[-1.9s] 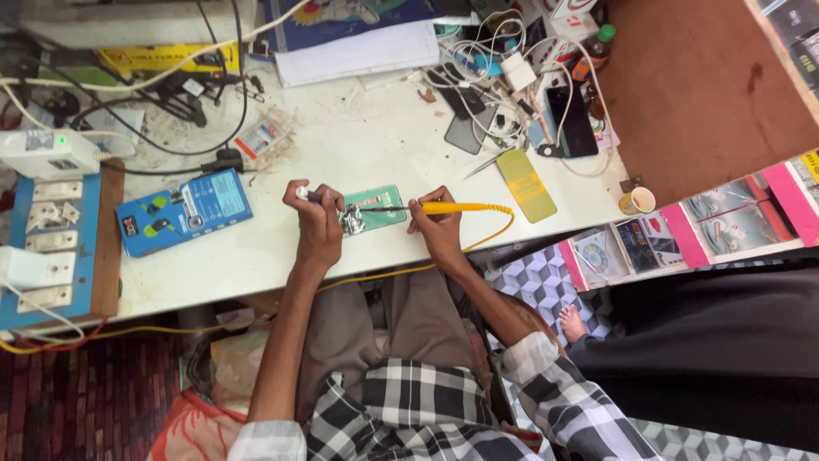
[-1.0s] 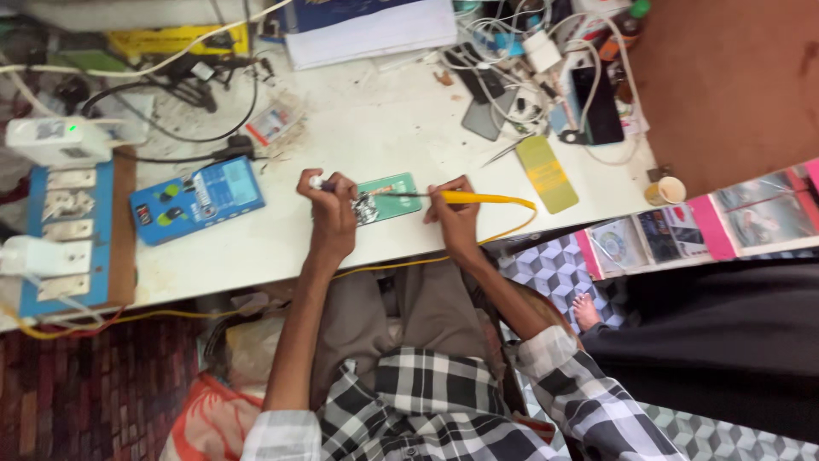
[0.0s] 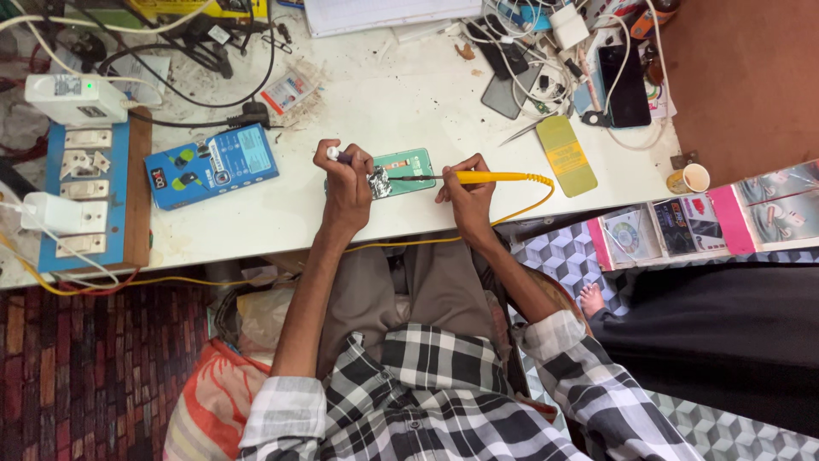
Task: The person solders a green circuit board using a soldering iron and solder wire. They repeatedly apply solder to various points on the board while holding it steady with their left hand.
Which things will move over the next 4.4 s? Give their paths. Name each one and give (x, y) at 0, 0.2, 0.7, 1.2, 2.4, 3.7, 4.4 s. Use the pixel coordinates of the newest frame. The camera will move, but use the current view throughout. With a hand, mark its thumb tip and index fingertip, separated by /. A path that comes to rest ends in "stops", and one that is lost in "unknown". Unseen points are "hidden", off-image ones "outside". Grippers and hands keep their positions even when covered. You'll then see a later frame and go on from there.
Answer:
dark syringe-like tool with white cap: (342, 156) (342, 155) (343, 154) (338, 155) (345, 160) (321, 154) (318, 154)
left hand: (357, 153)/(346, 144) (358, 153)/(346, 144) (359, 152)/(345, 143) (353, 151)/(342, 142) (362, 159)/(348, 149) (335, 154)/(321, 135) (332, 152)/(317, 133)

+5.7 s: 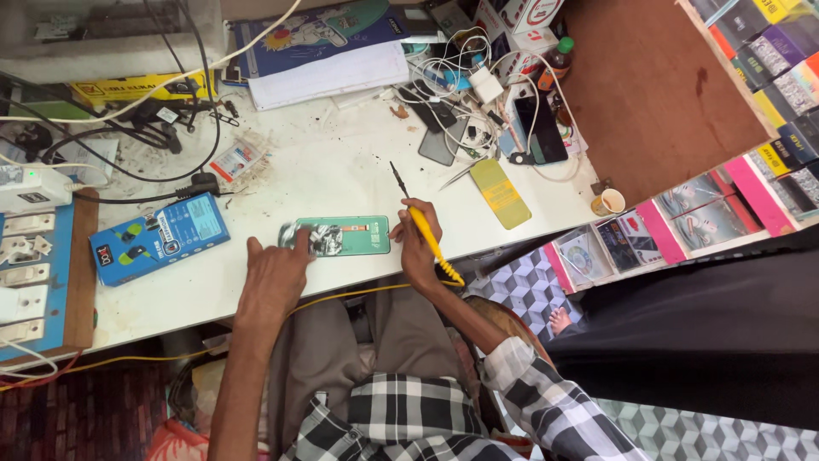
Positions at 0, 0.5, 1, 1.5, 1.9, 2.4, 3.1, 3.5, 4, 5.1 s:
yellow soldering iron: (420, 222) (424, 220) (419, 219) (414, 226) (407, 241) (403, 240) (403, 245) (419, 236) (411, 218) (414, 222)
dark syringe-like tool with white cap: hidden (286, 214) (276, 225) (270, 228) (259, 233) (258, 236) (287, 206) (284, 202) (290, 203) (296, 210)
left hand: (311, 255)/(302, 233) (298, 222)/(279, 210) (296, 225)/(302, 228) (286, 221)/(293, 224) (272, 225)/(277, 226) (269, 231)/(277, 233) (299, 207)/(296, 195) (293, 207)/(292, 195) (301, 206)/(298, 200) (310, 213)/(290, 190)
right hand: (403, 210)/(403, 203) (408, 214)/(410, 206) (405, 212)/(410, 206) (398, 216)/(402, 213) (393, 234)/(392, 238) (386, 233)/(385, 237) (386, 237)/(385, 241) (399, 226)/(401, 223) (407, 209)/(399, 216) (391, 212)/(402, 220)

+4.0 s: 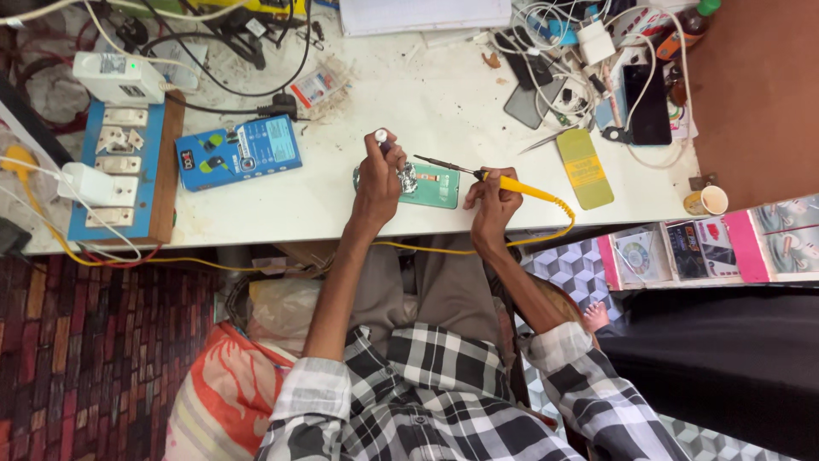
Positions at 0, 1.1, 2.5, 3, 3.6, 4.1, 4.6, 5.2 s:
dark syringe-like tool with white cap: (383, 142) (387, 151) (392, 153) (388, 159) (387, 157) stops
left hand: (393, 147)/(391, 140) (400, 156)/(385, 128) (399, 164)/(392, 134) (394, 168)/(392, 137) (396, 164)/(390, 135) (398, 161)/(387, 134) stops
right hand: (498, 170)/(486, 175) (479, 170)/(488, 181) stops

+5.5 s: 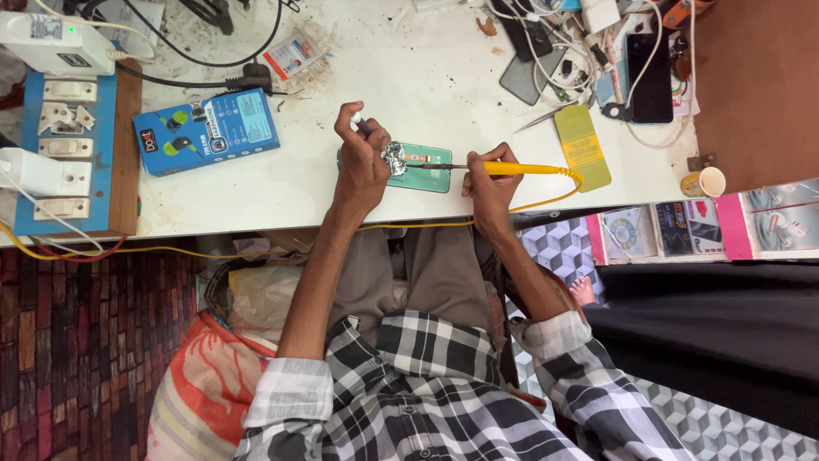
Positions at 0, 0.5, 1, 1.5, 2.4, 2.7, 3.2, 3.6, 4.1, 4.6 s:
dark syringe-like tool with white cap: (363, 127) (365, 127) (350, 123) (356, 121) (329, 121) (348, 129) (345, 122) (349, 143) (351, 140) (383, 140)
circuit board with silver shields: (393, 159) (392, 158) (389, 157) (388, 164) (381, 162) (384, 160) (378, 167) (385, 168) (391, 159) (391, 160)
left hand: (377, 131)/(362, 105) (373, 143)/(363, 106) (364, 128)/(348, 101) (369, 125)/(354, 96) (342, 121)/(325, 95) (361, 133)/(355, 107) (346, 127)/(346, 94) (365, 142)/(350, 115) (370, 138)/(351, 114) (402, 159)/(385, 115)
right hand: (471, 152)/(483, 162) (470, 148)/(481, 160) (468, 151)/(480, 162) (468, 149)/(478, 158) (477, 141)/(490, 148) (481, 141)/(495, 147) (477, 142)/(491, 151) (477, 142)/(491, 151) (474, 140)/(487, 150) (485, 136)/(493, 144)

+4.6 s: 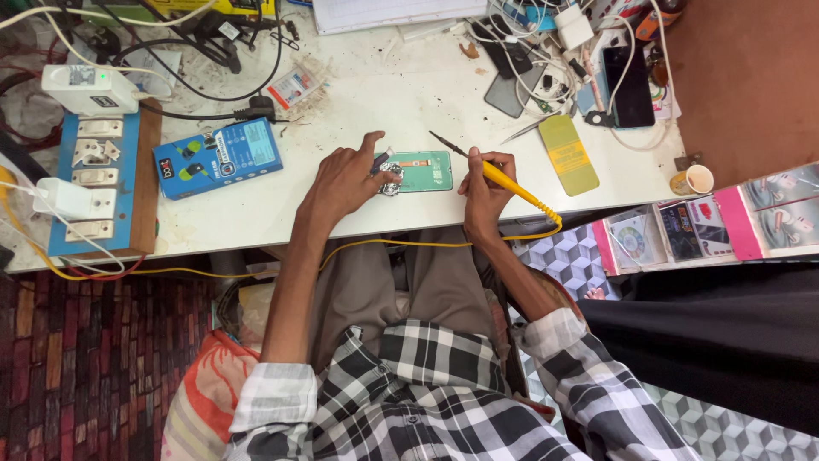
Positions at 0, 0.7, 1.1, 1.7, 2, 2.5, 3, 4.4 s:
yellow soldering iron: (494, 174) (496, 172) (502, 174) (502, 177) (501, 172) (496, 165) (499, 171) (466, 189)
dark syringe-like tool with white cap: (379, 161) (382, 169) (378, 160) (371, 143) (368, 134) (350, 137) (335, 144) (336, 155)
circuit board with silver shields: (388, 179) (387, 181) (380, 171) (381, 164) (383, 163) (376, 166) stops
left hand: (397, 177)/(380, 138) (391, 185)/(374, 164) (382, 163)/(363, 154) (374, 153)/(353, 136) (374, 139)/(374, 147) (358, 135)/(365, 127) (345, 143)/(336, 125) (343, 148)/(335, 129)
right hand: (474, 151)/(483, 159) (476, 150)/(484, 159) (481, 155)/(489, 163) (478, 155)/(485, 162) (481, 154)/(491, 153) (483, 160)/(487, 151) (483, 158)/(486, 159) (442, 174)/(452, 181)

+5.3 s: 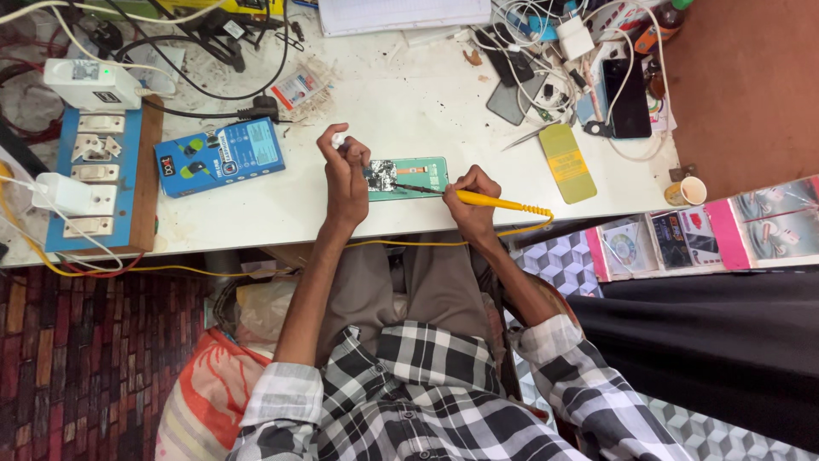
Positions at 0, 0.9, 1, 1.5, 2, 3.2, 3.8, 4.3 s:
yellow soldering iron: (470, 197) (472, 196) (471, 197) (470, 196) (482, 174) stops
right hand: (447, 183)/(461, 193) (450, 183)/(463, 191) (450, 183)/(463, 191) (449, 184)/(463, 192) (465, 165)/(477, 164) (488, 158)/(483, 172) (470, 165)/(472, 176) (469, 166)/(471, 174)

